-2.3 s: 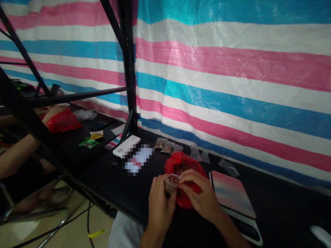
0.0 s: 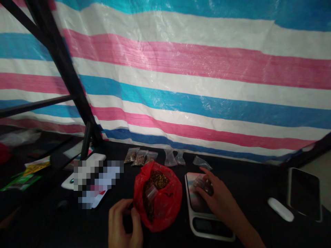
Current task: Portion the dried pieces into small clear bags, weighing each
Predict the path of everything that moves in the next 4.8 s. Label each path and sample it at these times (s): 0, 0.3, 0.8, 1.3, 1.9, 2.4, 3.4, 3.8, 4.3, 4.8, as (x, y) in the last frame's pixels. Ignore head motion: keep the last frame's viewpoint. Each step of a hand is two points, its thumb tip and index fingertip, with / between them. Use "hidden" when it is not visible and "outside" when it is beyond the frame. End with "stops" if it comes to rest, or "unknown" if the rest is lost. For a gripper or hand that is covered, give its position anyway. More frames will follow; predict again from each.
small clear zip bag of dried pieces: (203, 185) (177, 192) (169, 180) (206, 188) (207, 191) (207, 189) (167, 180) (198, 178) (203, 189) (205, 189)
left hand: (135, 206)/(133, 200) (132, 208)/(133, 203) (129, 210)/(131, 204) (132, 211)/(132, 204) (132, 210)/(129, 204) (135, 212)/(129, 206) (137, 211)/(139, 207) (133, 213)/(134, 208) (131, 213)/(128, 207) (133, 214)/(129, 209)
right hand: (198, 186)/(199, 168) (173, 194)/(169, 175) (165, 182)/(160, 167) (202, 190)/(199, 175) (223, 173)/(217, 168) (209, 185)/(205, 173) (166, 180)/(158, 167) (189, 180)/(185, 168) (213, 175)/(208, 165) (208, 186)/(199, 171)

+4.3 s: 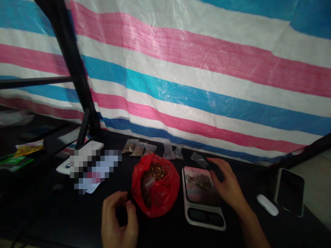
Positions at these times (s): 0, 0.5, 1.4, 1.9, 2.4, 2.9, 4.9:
small clear zip bag of dried pieces: (200, 182) (202, 182) (199, 172) (189, 176) (189, 177) (191, 179) (139, 147)
left hand: (130, 200)/(127, 194) (132, 201)/(128, 196) (195, 178)/(196, 170) (187, 166)/(189, 171) (189, 169)/(191, 176) (190, 172)/(191, 177) unknown
right hand: (211, 170)/(206, 160) (205, 180)/(198, 165) (196, 172)/(206, 154) (197, 170)/(199, 160) (198, 172)/(201, 160) (197, 173)/(200, 163) (169, 156)/(165, 152)

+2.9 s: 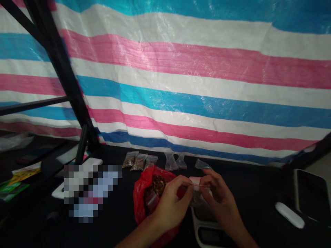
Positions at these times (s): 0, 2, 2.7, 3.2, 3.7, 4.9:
small clear zip bag of dried pieces: (196, 193) (138, 161) stops
small clear zip bag: (171, 161) (168, 162) (167, 166) (171, 164) (141, 155) (151, 166)
red plastic bag of dried pieces: (154, 198) (154, 198) (154, 198) (154, 198) (154, 198) (164, 192)
right hand: (202, 185)/(204, 172) (171, 167)/(167, 163) (169, 163)/(160, 156) (177, 160)/(175, 159) (162, 197)/(157, 196) (182, 176)/(173, 173)

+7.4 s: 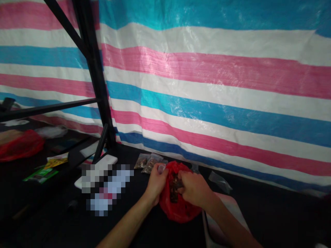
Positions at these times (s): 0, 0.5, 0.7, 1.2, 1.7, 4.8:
small clear zip bag: (161, 168) (165, 167) (170, 170) (176, 176) (172, 175) (163, 168)
small clear plastic scoop cup: (178, 183) (183, 179) (189, 170) (184, 174) (178, 171) (181, 183)
left hand: (169, 168)/(166, 166) (167, 170)/(162, 155) (166, 173)/(171, 161) (182, 182)/(181, 171) (182, 179)/(182, 165) (171, 173)/(168, 171)
right hand: (182, 190)/(179, 183) (185, 185)/(183, 177) (189, 178)/(185, 172) (184, 179)/(181, 173) (185, 174)/(172, 167) (185, 189)/(179, 181)

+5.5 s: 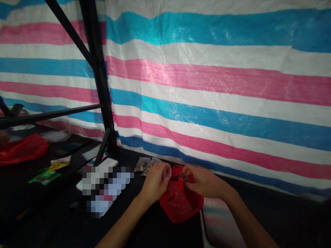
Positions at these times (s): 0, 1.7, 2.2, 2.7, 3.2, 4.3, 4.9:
small clear zip bag: (167, 174) hidden (157, 170) (168, 187) (161, 173) (166, 173) (165, 182)
red plastic bag of dried pieces: (180, 196) (180, 198) (180, 187) (186, 191) (183, 191) (184, 192) (188, 195)
small clear plastic scoop cup: (186, 178) (191, 174) (194, 167) (200, 182) (188, 174) hidden hidden
right hand: (190, 184)/(183, 177) (190, 178)/(186, 174) (194, 171)/(184, 160) (200, 186)/(192, 183) (194, 181)/(181, 172) (193, 194)/(186, 190) (192, 194)/(183, 187)

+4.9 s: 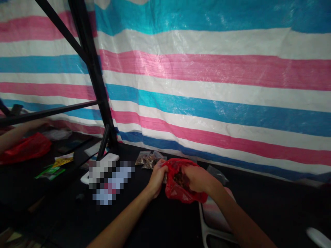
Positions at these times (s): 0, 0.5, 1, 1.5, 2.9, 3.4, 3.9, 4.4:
small clear zip bag: (164, 172) (164, 172) (162, 173) (162, 163) (170, 173) (167, 171) (168, 167) (161, 162)
red plastic bag of dried pieces: (185, 182) (178, 177) (181, 178) (180, 186) stops
small clear plastic scoop cup: hidden (178, 176) (179, 174) (186, 173) (173, 170) (171, 167) (175, 163) (185, 175)
left hand: (169, 171)/(167, 167) (168, 169)/(166, 163) (168, 168)/(167, 166) (166, 168)/(166, 162) (182, 176)/(176, 169) (179, 173)/(172, 165) (178, 171)/(173, 167) (168, 160)/(164, 161)
right hand: (191, 182)/(182, 177) (183, 181)/(177, 176) (180, 182)/(179, 176) (184, 178)/(180, 173) (177, 173)/(169, 169) (171, 175)/(167, 167) (179, 167)/(172, 163) (190, 176)/(183, 174)

